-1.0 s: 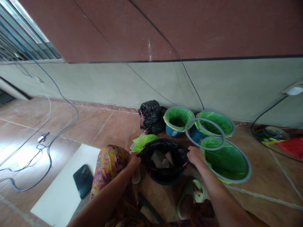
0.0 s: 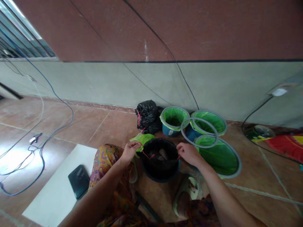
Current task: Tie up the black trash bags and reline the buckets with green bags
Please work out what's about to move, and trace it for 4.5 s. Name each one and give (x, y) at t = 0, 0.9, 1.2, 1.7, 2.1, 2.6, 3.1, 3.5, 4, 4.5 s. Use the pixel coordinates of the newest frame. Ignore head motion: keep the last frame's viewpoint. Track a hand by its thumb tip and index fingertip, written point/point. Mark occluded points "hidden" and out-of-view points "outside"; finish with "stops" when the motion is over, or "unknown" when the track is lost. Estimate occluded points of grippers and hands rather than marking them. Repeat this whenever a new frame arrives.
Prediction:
black trash bag with red drawstring: (160, 158) (162, 166) (163, 164) stops
left hand: (141, 144)/(142, 147) (168, 159)/(165, 157) (166, 151)/(166, 159) (161, 147)/(161, 155) (160, 146)/(159, 153) (159, 146)/(160, 151) (159, 152)/(163, 150) (159, 149)/(157, 152) (151, 152)/(147, 159) (162, 154)/(161, 150)
right hand: (180, 153)/(176, 151) (160, 145)/(157, 143) (165, 142)/(162, 136) (165, 150)/(164, 153) (162, 151)/(161, 150) (161, 155)/(161, 156) (160, 151)/(156, 154) (160, 151)/(157, 154) (174, 152)/(170, 152) (165, 147)/(162, 150)

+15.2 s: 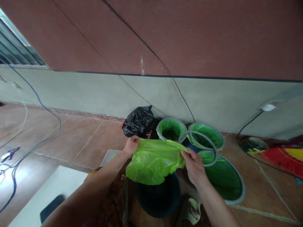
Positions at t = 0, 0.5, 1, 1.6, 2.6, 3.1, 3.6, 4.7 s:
green plastic bag: (154, 161) (172, 178) (161, 163) (155, 166) (150, 171) (149, 174) (150, 176) (154, 183)
blue bucket: (158, 195) (158, 195) (152, 170) (149, 166) stops
left hand: (142, 140)/(141, 143) (147, 168)/(147, 161) (145, 150)/(144, 148) (148, 154)/(150, 155) unknown
right hand: (178, 150)/(176, 150) (189, 155)/(187, 157) (164, 166)/(159, 164) (151, 194)/(148, 185) (172, 164)/(172, 166) (167, 162)/(167, 168) (176, 177)/(173, 179) (178, 172)/(177, 174)

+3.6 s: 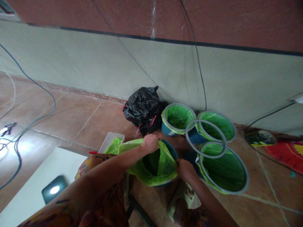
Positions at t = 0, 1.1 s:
green plastic bag: (152, 164) (155, 170)
left hand: (156, 143)/(160, 141) (159, 153)/(158, 155)

